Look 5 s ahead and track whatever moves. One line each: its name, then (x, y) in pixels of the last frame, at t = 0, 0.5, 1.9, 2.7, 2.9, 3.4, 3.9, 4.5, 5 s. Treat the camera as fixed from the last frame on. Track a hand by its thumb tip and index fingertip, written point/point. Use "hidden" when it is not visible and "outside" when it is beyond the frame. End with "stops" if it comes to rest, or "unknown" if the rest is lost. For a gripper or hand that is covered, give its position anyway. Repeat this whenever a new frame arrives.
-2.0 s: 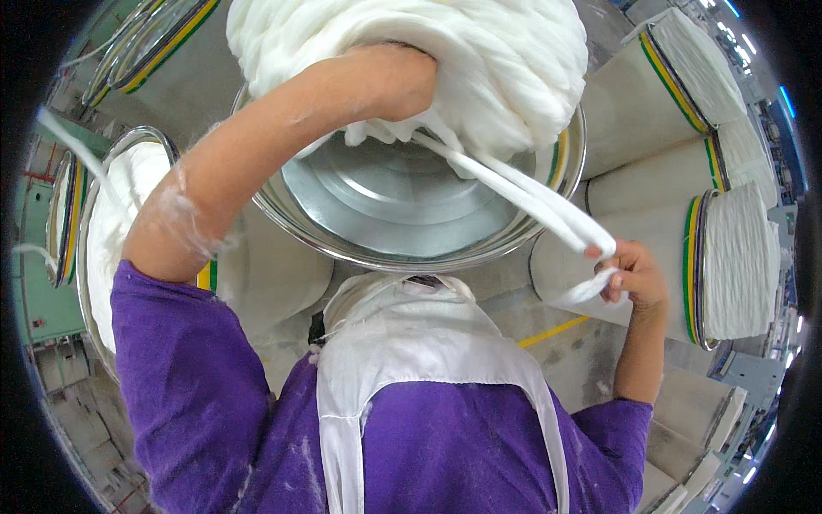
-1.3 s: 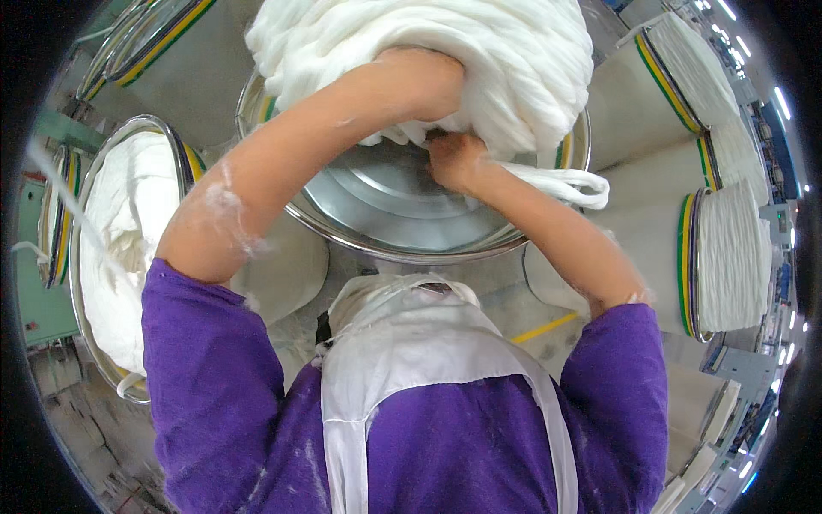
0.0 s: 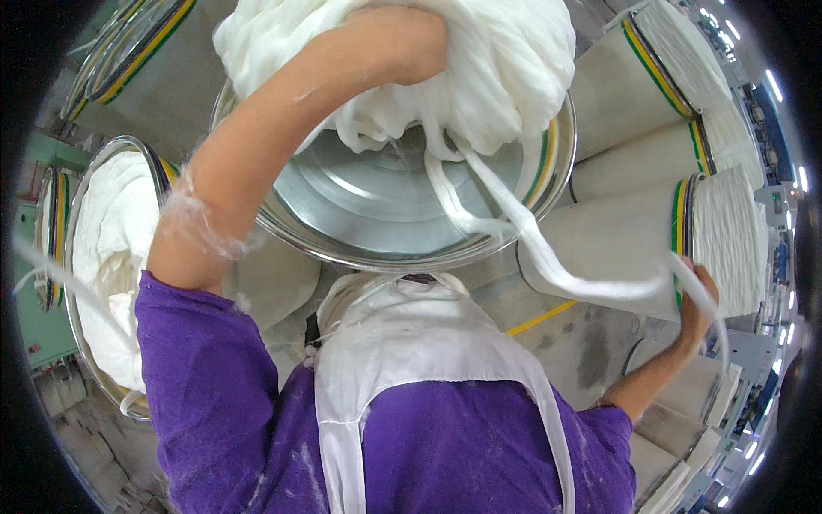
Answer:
coiled bundle of white cotton sliver: (398, 58) (393, 62) (390, 118) (418, 69) (419, 66) (410, 67) (382, 100) (363, 109) (369, 106)
striped can with a little sliver: (392, 199) (392, 199) (392, 199) (392, 199) (392, 199) (392, 199) (376, 174) (364, 154) (364, 154)
torn length of white sliver: (565, 276) (487, 220) (516, 269) (497, 244) (588, 309) (605, 259) (410, 286) stops
left hand: (414, 49)/(406, 54) (414, 89)/(408, 92) (414, 214)/(406, 210) (438, 69)/(414, 62) (430, 65)/(409, 60) (424, 92)/(402, 85) (295, 143)/(306, 115) (345, 266)/(355, 253) (443, 209)/(428, 202)
right hand: (690, 273)/(690, 267) (427, 181)/(439, 159) (406, 227)/(413, 190) (535, 308)/(532, 276) (603, 371)/(597, 332) (672, 278)/(670, 298) (533, 182)/(546, 182) (412, 207)/(404, 191) (441, 206)/(443, 195)

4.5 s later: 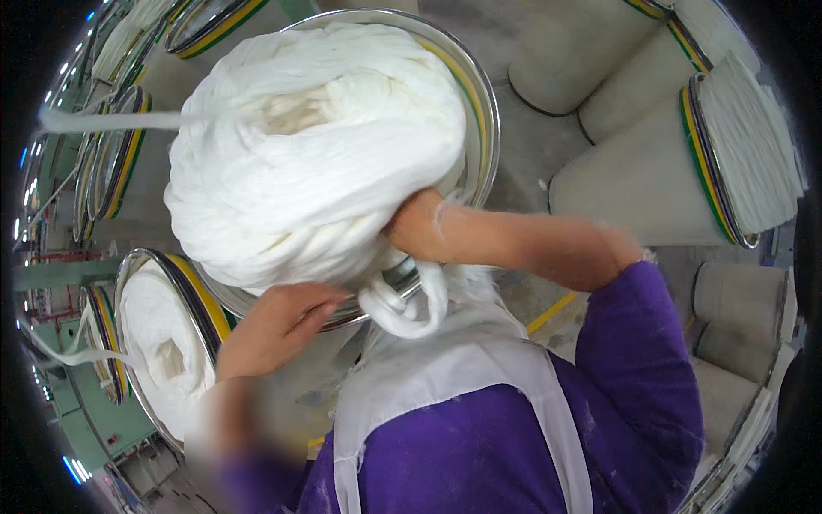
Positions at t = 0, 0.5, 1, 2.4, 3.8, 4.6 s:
coiled bundle of white cotton sliver: (315, 154) (318, 149) (271, 130) (326, 124) stops
torn length of white sliver: (405, 308) (405, 308) (431, 260) (481, 276) (603, 334) (652, 333)
left hand: (329, 314)/(339, 297) (431, 215)/(419, 211) (367, 149)/(346, 130) (381, 310)/(383, 288) (531, 346)/(542, 274) (667, 332)/(683, 320)
right hand: (391, 229)/(381, 215) (408, 225)/(408, 211) (416, 92)/(435, 85) (544, 250)/(536, 231) (642, 348)/(617, 348) (649, 325)/(646, 310)

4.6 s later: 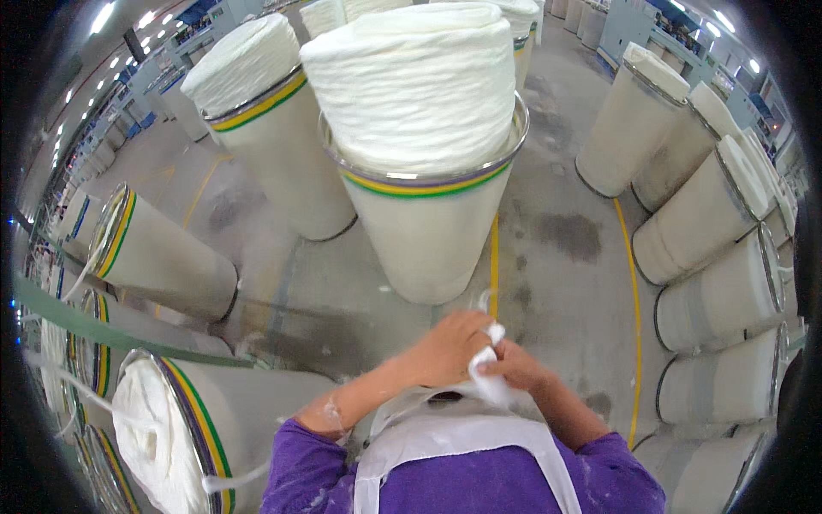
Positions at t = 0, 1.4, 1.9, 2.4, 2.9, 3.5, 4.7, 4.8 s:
striped can heaped with sliver, red tag: (424, 173) (472, 151) (460, 227) (506, 323) (512, 425) outside hidden hidden
left hand: (479, 369)/(488, 339) (480, 203)/(480, 187) (401, 329)/(387, 315) (457, 427)/(452, 421) (624, 460)/(616, 466) outside unknown
right hand: (472, 369)/(467, 353) (568, 330)/(563, 321) (538, 304)/(540, 283) (611, 347)/(606, 332) (633, 285)/(620, 276) outside unknown

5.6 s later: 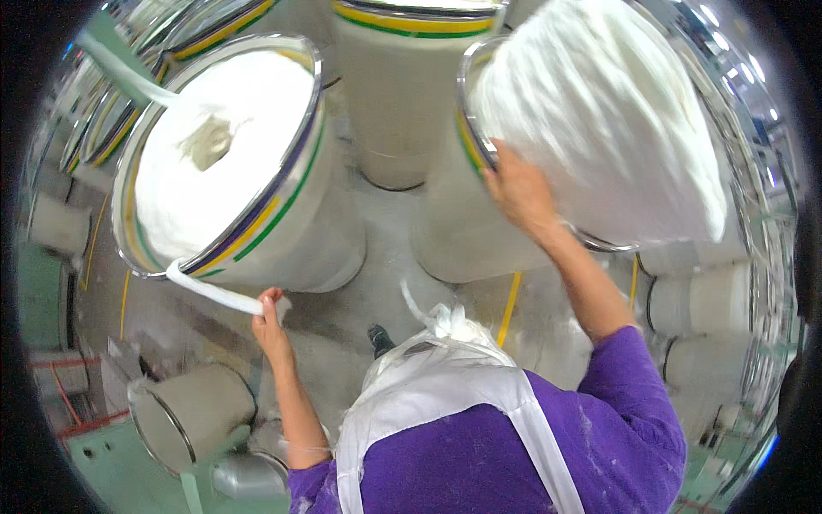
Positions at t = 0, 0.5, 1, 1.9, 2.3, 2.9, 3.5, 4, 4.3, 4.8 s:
striped can heaped with sliver, red tag: (552, 148) (534, 215) stops
white sliver tail: (225, 296) (314, 325) (290, 320) (310, 344) (317, 355) (309, 351) (296, 345) (279, 332) (265, 344) (265, 348)
white sliver leading strand: hidden (652, 305) (622, 332) (537, 392) (536, 422) (550, 400) (551, 389) (540, 369) (551, 395) (548, 387)
left hand: (269, 296)/(276, 289) (329, 325)/(335, 309) (337, 347)/(346, 330) (370, 361)/(388, 347) (386, 375)/(409, 367) (390, 389)/(396, 365) (408, 376)/(405, 342) (401, 366)/(400, 328) (410, 372)/(413, 325) (386, 376)/(389, 332)
right hand: (489, 177)/(501, 143) (435, 326)/(430, 303) (618, 290)/(623, 283) (414, 353)/(413, 345) (407, 387)/(409, 366) (420, 388)/(426, 360) (420, 398)/(424, 383) (480, 410)/(474, 399) (373, 420)/(370, 412) (378, 403)/(377, 394)

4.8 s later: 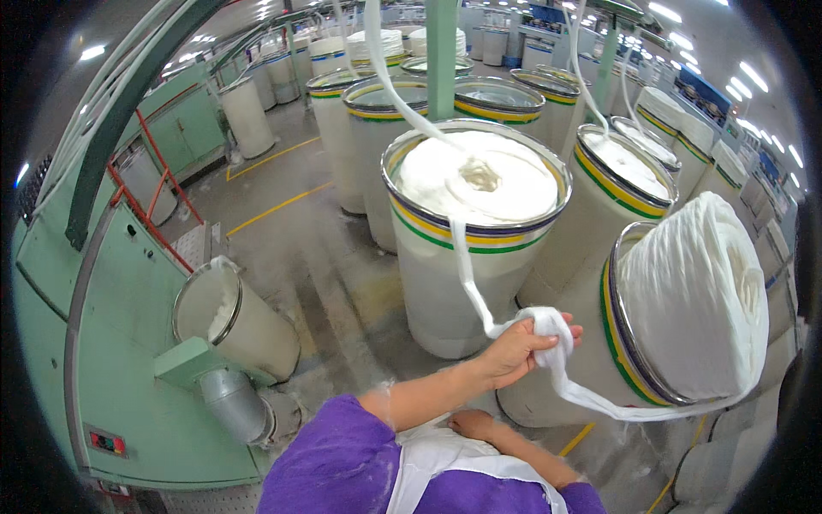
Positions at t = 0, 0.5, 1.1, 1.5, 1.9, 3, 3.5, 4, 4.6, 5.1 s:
striped can heaped with sliver, red tag: (636, 328) (636, 328) (636, 328) (636, 328) (636, 328) (636, 328) (636, 328) (655, 342) (629, 361) (594, 369)
white sliver tail: (473, 293) (497, 295) (498, 295) (496, 303) (497, 295) (491, 288) (487, 316) (487, 316) (487, 316) hidden
white sliver leading strand: (629, 412) (594, 410) (582, 417) (578, 437) (577, 420) (631, 428) (614, 390) stops
thin wooden stick: hidden (600, 358) (581, 307) (584, 314) (572, 304) (574, 329) (696, 432) hidden hidden (490, 446)
left hand: (556, 339)/(568, 318) (571, 358)/(587, 340) (563, 384)/(563, 373) (564, 395)/(568, 390) (555, 377)/(569, 371) (510, 352)/(527, 366) (404, 379)/(411, 384) (441, 462)/(446, 458) (387, 473)/(392, 467) (431, 481)/(432, 473)
right hand: (446, 428)/(446, 424) (613, 289)/(585, 315) (572, 320)/(564, 312) (572, 346)/(570, 328) (556, 337)/(554, 326) (579, 358)/(581, 353) (685, 433)/(685, 429) (689, 399)/(692, 390) (612, 422)/(618, 417) (523, 462)/(531, 444)

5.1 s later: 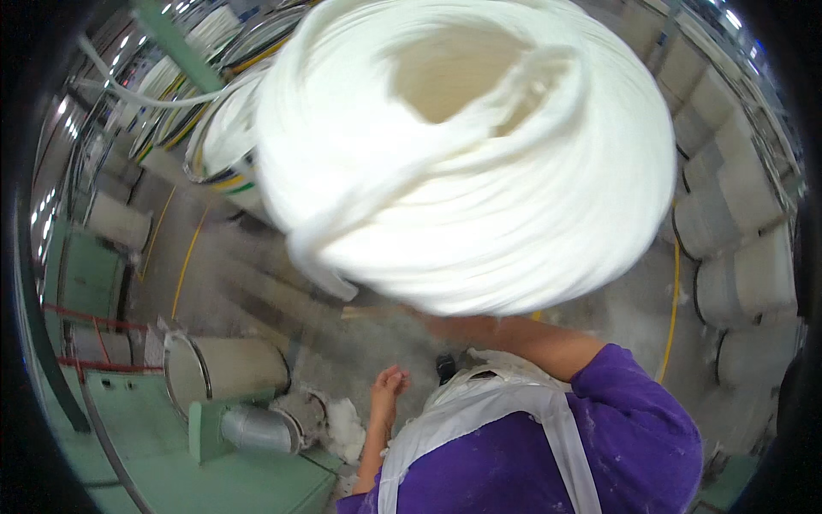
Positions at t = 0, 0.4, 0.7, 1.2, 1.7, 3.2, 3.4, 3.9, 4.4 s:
striped can with a little sliver: hidden hidden (433, 32) (433, 32) (433, 32) (433, 32) (433, 32) (435, 11) outside
striped can heaped with sliver, red tag: (462, 180) (428, 193) stops
thin wooden stick: (372, 311) (587, 301) (654, 206) (642, 127) (633, 97) hidden hidden hidden hidden
striped can heaped with sliver: hidden (550, 5) (550, 5) (550, 5) (550, 5) outside stops
left hand: (399, 374)/(399, 367) (502, 364)/(500, 360) (587, 286)/(582, 285) (590, 143)/(581, 148) (537, 110)/(532, 116) (511, 43)/(509, 45) (504, 33)/(505, 37) outside outside
right hand: (423, 307)/(412, 285) (594, 294)/(585, 278) (659, 209)/(652, 207) (675, 254)/(677, 256) (629, 100)/(628, 106) outside outside outside outside

